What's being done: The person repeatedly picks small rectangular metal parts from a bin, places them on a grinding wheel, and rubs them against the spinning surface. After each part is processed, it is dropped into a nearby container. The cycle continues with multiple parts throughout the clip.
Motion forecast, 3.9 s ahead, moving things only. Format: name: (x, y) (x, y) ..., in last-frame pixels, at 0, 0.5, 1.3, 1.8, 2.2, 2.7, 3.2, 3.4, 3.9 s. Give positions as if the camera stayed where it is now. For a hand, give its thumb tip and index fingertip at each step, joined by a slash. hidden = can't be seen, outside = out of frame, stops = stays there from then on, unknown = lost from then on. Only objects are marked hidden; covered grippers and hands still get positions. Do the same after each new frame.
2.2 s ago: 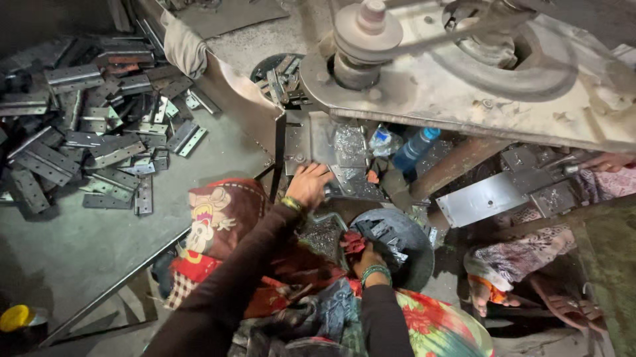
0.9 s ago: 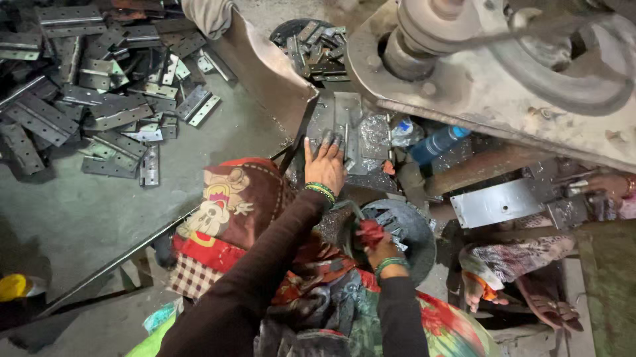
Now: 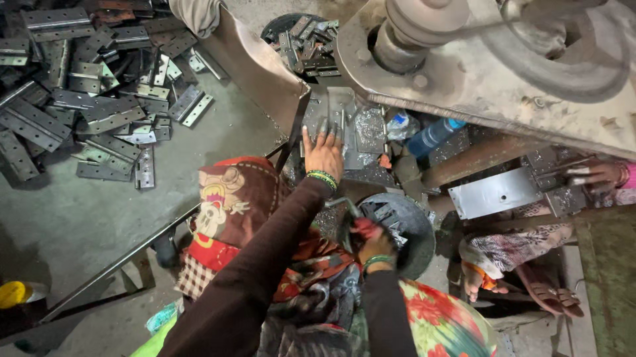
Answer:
steel hinge: (339, 129) (338, 120) (338, 109) hidden hidden hidden hidden hidden hidden
greenish steel hinge: (110, 153) (110, 153) (110, 153) (110, 153) (110, 153) (103, 141) (117, 165) (177, 144) (336, 159)
left hand: (338, 150)/(337, 139) (336, 142)/(335, 126) (337, 138)/(337, 124) (345, 152)/(339, 128) (215, 134)/(216, 119) (152, 142)/(107, 133) (124, 172)/(109, 167) (176, 159)/(160, 141) (341, 184)/(343, 161)

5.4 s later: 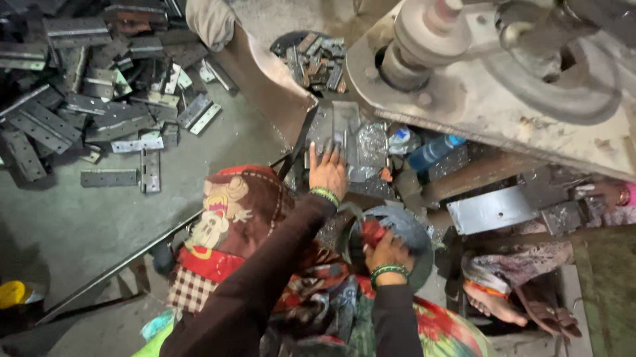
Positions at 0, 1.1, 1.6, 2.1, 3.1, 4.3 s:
crank handle wrapped in red cloth: (373, 232) (368, 237) (363, 243) (364, 243) (364, 242) (368, 238)
greenish steel hinge: (340, 147) (339, 128) (338, 116) (351, 183) (352, 165) (346, 152)
left hand: (342, 170)/(338, 156) (340, 151)/(340, 135) (341, 141)/(341, 126) (335, 195)/(344, 179) (347, 186)/(343, 160) (340, 171)/(341, 152)

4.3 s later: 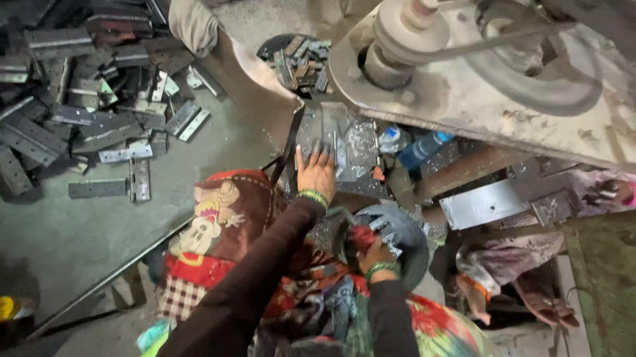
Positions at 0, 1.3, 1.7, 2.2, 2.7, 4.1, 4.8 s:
greenish steel hinge: (334, 152) (332, 124) hidden hidden hidden hidden hidden
steel hinge: (140, 179) (140, 179) (140, 179) (140, 179) (140, 167) (320, 155) (332, 142)
left hand: (330, 172)/(331, 152) (330, 155)/(330, 136) (330, 155)/(330, 148) (314, 182)/(321, 168) (157, 165)/(138, 160) (327, 168)/(318, 148) (342, 167)/(333, 149)

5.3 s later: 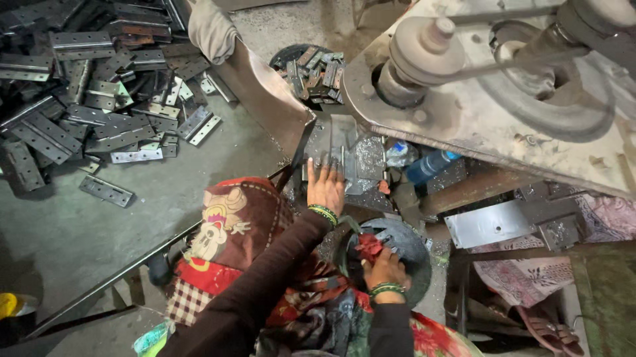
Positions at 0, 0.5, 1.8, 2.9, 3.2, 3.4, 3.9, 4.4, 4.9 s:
crank handle wrapped in red cloth: (369, 246) (370, 244) (357, 256) (346, 259) (346, 258) (347, 259) (352, 257) (355, 256) (359, 250)
steel hinge: (338, 160) (338, 155) (338, 129) (319, 170) (337, 177) (326, 179) (326, 164) stops
left hand: (340, 182)/(337, 172) (341, 175)/(339, 164) (342, 148)/(344, 131) (327, 188)/(317, 167) (341, 198)/(340, 187) (319, 207)/(331, 174) (332, 190)/(329, 171) (336, 187)/(331, 167) (330, 189)/(329, 173)
right hand: (362, 266)/(381, 255) (362, 266)/(378, 254) (355, 268)/(370, 256) (346, 280)/(359, 266) (343, 282)/(359, 269) (344, 280)/(362, 266) (349, 274)/(366, 254) (358, 274)/(372, 259) (358, 268)/(375, 255)

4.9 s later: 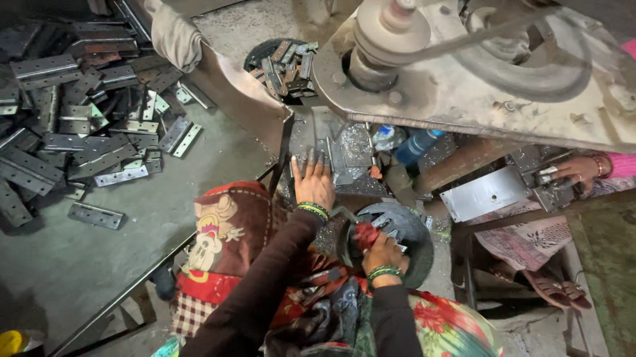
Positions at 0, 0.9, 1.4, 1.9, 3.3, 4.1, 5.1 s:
steel hinge: (323, 156) (324, 145) (323, 148) (322, 135) hidden hidden hidden
dark folded steel hinge: (96, 215) (96, 215) (96, 215) (96, 215) (96, 215) (109, 214) (333, 169)
left hand: (328, 178)/(324, 163) (327, 178)/(324, 161) (325, 179)/(325, 166) (324, 166)/(322, 152) (246, 166)/(247, 148) (120, 224)/(92, 217) (340, 199)/(343, 176)

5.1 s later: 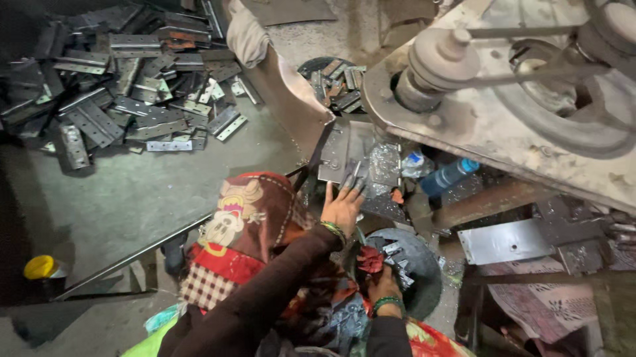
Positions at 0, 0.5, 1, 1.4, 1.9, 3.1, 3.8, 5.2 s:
dark folded steel hinge: (355, 178) (359, 166) (357, 168) (354, 164) (353, 163) (352, 162) (355, 151) (358, 135)
left hand: (355, 210)/(363, 190) (354, 185)/(353, 170) (351, 187)/(350, 174) (350, 191)/(352, 173) (352, 188)/(353, 169) (350, 188)/(350, 173) (352, 179)/(351, 163) (355, 155)/(355, 144)

